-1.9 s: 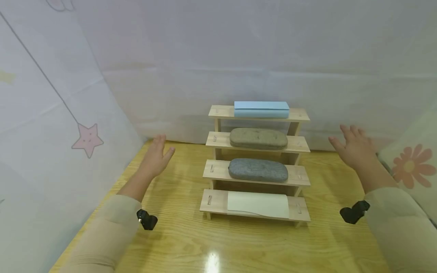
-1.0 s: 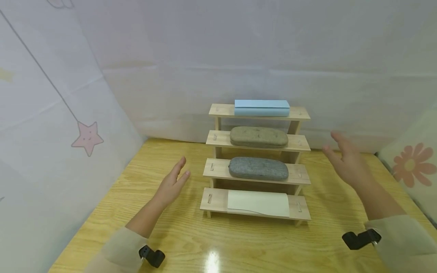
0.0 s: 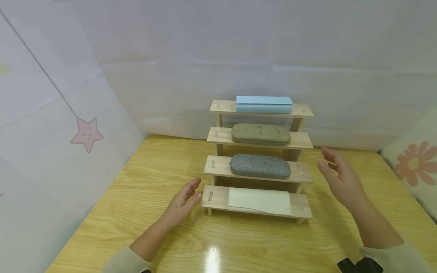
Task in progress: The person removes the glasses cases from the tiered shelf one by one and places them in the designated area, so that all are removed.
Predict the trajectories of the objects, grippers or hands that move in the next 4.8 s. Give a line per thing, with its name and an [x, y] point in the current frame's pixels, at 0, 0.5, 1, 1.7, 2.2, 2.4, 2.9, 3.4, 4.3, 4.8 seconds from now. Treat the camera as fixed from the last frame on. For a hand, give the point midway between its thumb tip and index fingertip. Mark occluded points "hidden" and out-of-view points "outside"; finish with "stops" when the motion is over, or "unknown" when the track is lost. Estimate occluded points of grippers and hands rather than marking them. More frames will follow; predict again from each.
left hand: [194, 186] [200, 194] [201, 199] stops
right hand: [315, 155] [308, 168] [299, 179] [283, 194] [274, 200] [272, 201] [265, 202] [262, 202] [264, 202] [270, 198]

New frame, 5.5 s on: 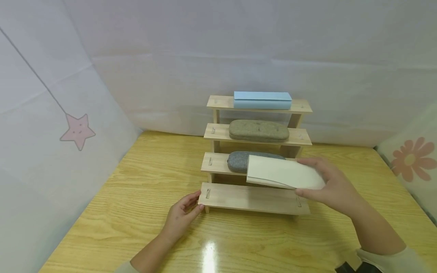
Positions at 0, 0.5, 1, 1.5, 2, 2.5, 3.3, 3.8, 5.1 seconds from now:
cream rectangular glasses case: [285, 173] [302, 157] [324, 142] [340, 134] [349, 136] [355, 141] [353, 155] [348, 162] [340, 175]
right hand: [290, 176] [310, 160] [328, 145] [344, 137] [355, 139] [359, 145] [356, 157] [351, 165] [343, 178]

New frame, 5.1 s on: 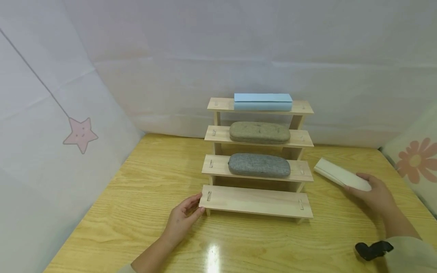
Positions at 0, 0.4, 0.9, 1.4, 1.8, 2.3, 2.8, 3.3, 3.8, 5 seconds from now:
right hand: [346, 180] [346, 181] [345, 182] [344, 183] [345, 184] [353, 186] [359, 182] [356, 177] [356, 175] [348, 161]

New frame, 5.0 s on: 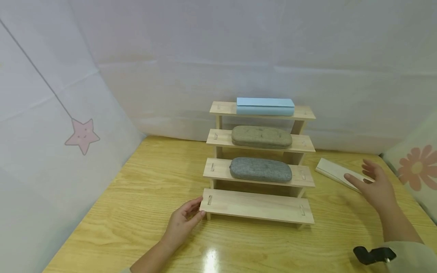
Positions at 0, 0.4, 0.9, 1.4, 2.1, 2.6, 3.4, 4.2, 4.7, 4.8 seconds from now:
right hand: [350, 167] [342, 164] [327, 164] [313, 167] [296, 169] [285, 171] [271, 170] [260, 169] stops

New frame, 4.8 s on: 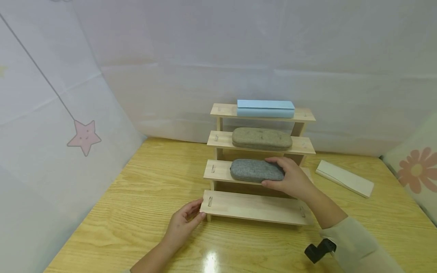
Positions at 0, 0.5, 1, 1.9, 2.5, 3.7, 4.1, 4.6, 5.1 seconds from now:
gray oval glasses case: [261, 171] [261, 171] [265, 170] [282, 160] [304, 154] [345, 152] [351, 156] [357, 164] [354, 172]
right hand: [258, 171] [258, 171] [262, 170] [281, 160] [304, 153] [344, 150] [351, 155] [358, 163] [354, 173]

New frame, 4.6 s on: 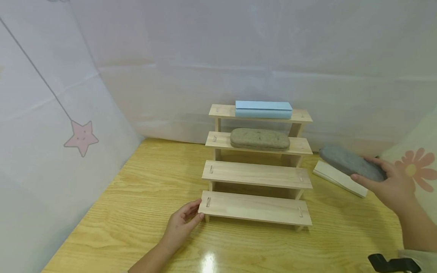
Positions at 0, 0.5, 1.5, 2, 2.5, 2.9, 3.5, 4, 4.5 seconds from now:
gray oval glasses case: [353, 165] [350, 172] [343, 184] [341, 189] [339, 191] stops
right hand: [354, 163] [351, 173] [344, 186] [340, 190] [338, 191] [338, 191] [337, 192] [343, 195] [346, 196]

